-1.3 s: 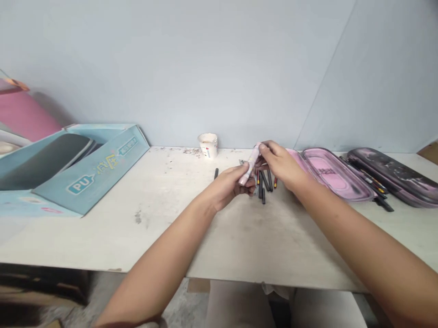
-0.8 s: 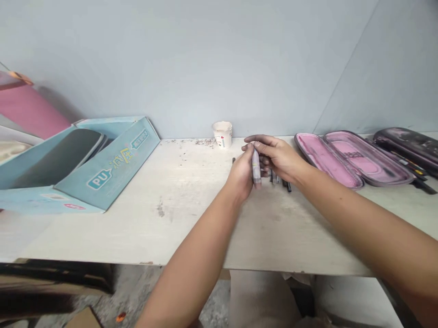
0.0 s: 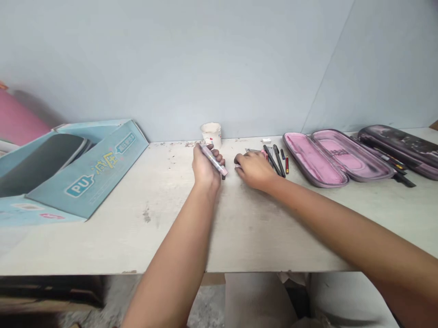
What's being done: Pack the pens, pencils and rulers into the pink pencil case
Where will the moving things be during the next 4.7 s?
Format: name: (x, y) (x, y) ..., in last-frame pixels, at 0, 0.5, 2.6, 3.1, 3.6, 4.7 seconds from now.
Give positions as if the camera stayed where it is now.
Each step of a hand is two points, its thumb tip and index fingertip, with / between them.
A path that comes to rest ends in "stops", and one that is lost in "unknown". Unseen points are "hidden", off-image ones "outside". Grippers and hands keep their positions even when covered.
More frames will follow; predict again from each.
pale pink highlighter: (214, 160) (186, 163) (213, 148) (283, 157) (312, 156) (273, 155)
left hand: (198, 143)/(211, 147) (171, 156)/(176, 156) (223, 140)/(220, 143) (295, 157)/(292, 158) (322, 157)/(313, 154) (271, 138)/(283, 151)
right hand: (237, 168)/(238, 164) (223, 180)/(221, 181) (242, 176)/(237, 176) (314, 145)/(308, 142) (326, 141)/(319, 141) (314, 159)/(289, 154)

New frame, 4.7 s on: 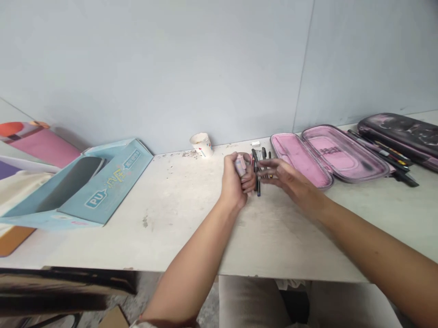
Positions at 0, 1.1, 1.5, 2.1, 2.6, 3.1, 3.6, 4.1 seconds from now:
pale pink highlighter: (241, 166) (239, 173) (240, 172) (284, 144) (309, 148) (335, 153) (363, 158) (363, 158)
left hand: (238, 150)/(251, 162) (225, 153)/(239, 160) (222, 152)/(240, 158) (274, 144)/(287, 147) (363, 183)/(352, 164) (275, 163)/(275, 162) (263, 181)/(251, 179) (256, 166)/(257, 172)
right hand: (275, 170)/(259, 164) (270, 171)/(254, 177) (273, 166)/(256, 177) (284, 157)/(284, 157) (377, 140)/(365, 134) (352, 159)/(345, 160) (292, 167)/(288, 165) (285, 166)/(280, 167)

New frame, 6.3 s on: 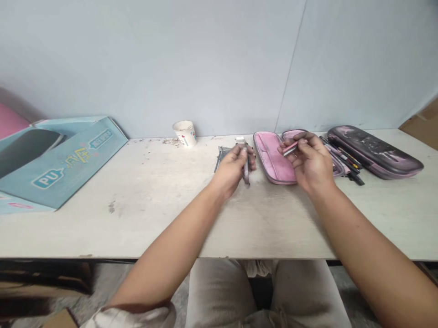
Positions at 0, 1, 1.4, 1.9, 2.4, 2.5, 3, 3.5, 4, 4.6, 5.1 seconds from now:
short flat black case: (291, 149) (316, 156) stops
lilac fountain pen: (246, 167) (248, 152) (239, 152) (226, 155) (230, 155) (232, 155) (249, 163) (253, 168) (259, 167) (247, 156) (230, 149)
translucent lilac pen barrel: (246, 176) (265, 153) (272, 149) (237, 182) (237, 182) (237, 182) hidden hidden hidden hidden (244, 173)
dark ink cartridge: (245, 177) (245, 177) (245, 177) (249, 175) (252, 174) (256, 168) (269, 167) (266, 161) (266, 157) (247, 142) (228, 137)
left hand: (249, 151)/(252, 154) (246, 151)/(242, 153) (242, 148)/(237, 152) (233, 147)/(228, 151) (238, 152)/(231, 154) (240, 153)/(234, 153) (253, 164)/(255, 159) (256, 169)/(259, 166) (263, 175)/(267, 165) (250, 162)/(252, 153) (234, 153)/(233, 146)
right hand: (296, 141)/(295, 142) (277, 151)/(276, 153) (282, 150)/(284, 152) (242, 181)/(246, 175) (257, 177)/(256, 174) (262, 172)/(259, 168) (273, 161)/(273, 163) (274, 157)/(270, 158) (266, 161)/(268, 149) (256, 168)/(257, 146) (255, 175)/(250, 171)

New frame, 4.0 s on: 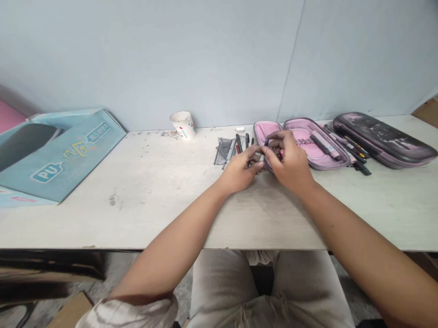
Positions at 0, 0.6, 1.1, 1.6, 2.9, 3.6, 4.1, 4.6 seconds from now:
lilac fountain pen: (259, 157) (246, 146) (229, 138) (260, 144) (259, 149) (258, 152) (260, 150) (245, 132)
translucent lilac pen barrel: hidden hidden (243, 163) (276, 139) (271, 147) (270, 151) (270, 149) (252, 144)
dark ink cartridge: (266, 146) (245, 130) (226, 126) hidden hidden hidden hidden hidden
left hand: (262, 165)/(267, 155) (249, 152)/(251, 142) (232, 143)/(232, 135) (243, 156)/(249, 149) (246, 155)/(250, 149) (248, 157)/(252, 150) (254, 152)/(254, 143) (255, 142)/(257, 147)
right hand: (265, 150)/(268, 138) (255, 158)/(257, 135) (254, 166)/(250, 161) (288, 138)/(281, 136) (273, 147)/(272, 149) (274, 145)/(274, 155) (277, 139)/(284, 158) unknown

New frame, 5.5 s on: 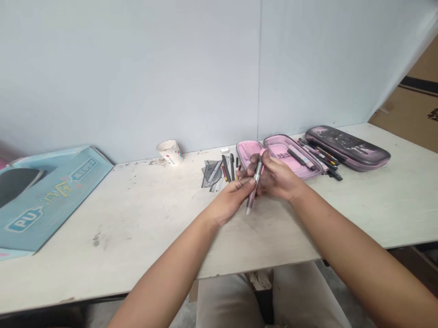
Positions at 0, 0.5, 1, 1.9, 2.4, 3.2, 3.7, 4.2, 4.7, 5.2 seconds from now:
lilac fountain pen: (255, 184) (276, 137) (283, 149) (292, 164) stops
pink pen cap: hidden (276, 129) (279, 142) (282, 158) stops
left hand: (257, 180)/(257, 195) (281, 152)/(286, 150) (288, 158)/(293, 161) (231, 181)/(232, 174) (225, 172)/(227, 170) (295, 168)/(288, 165) (238, 170)/(239, 167) (208, 182)/(213, 179) (201, 179)/(207, 178) (207, 179)/(212, 180)
right hand: (259, 150)/(249, 164) (277, 142)/(268, 147) (295, 150)/(296, 152) (233, 165)/(237, 160) (229, 173)/(230, 165) (299, 157)/(303, 156) (295, 162)/(296, 159) (216, 175)/(221, 170) (219, 175)/(226, 168) (219, 178)/(226, 172)

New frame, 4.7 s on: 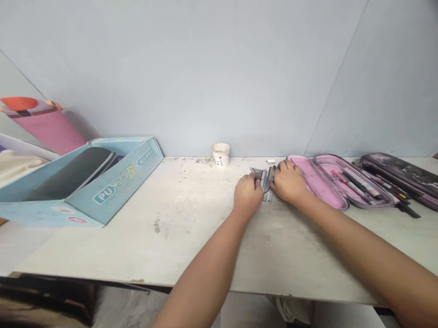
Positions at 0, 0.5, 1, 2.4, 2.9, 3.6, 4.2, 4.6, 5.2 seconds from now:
red pencil: hidden hidden (272, 179) (315, 166) (311, 174) (310, 186) (299, 181) (310, 185) (300, 181)
small white pencil sharpener: hidden hidden hidden (288, 156) (296, 172) (308, 179) (294, 180) (300, 182) (290, 177)
left hand: (257, 181)/(261, 181) (264, 183)/(266, 183) (267, 177)/(265, 177) (290, 150)/(290, 157) (300, 164)/(304, 173) (319, 182)/(311, 181) (304, 177)/(299, 181) (307, 184)/(302, 183) (299, 179)/(295, 179)
right hand: (271, 181)/(276, 175) (272, 183)/(277, 179) (275, 183)/(276, 183) (325, 172)/(318, 173) (322, 179)/(315, 177) (316, 188)/(314, 195) (309, 188)/(305, 192) (307, 180)/(313, 194) (300, 179)/(303, 189)

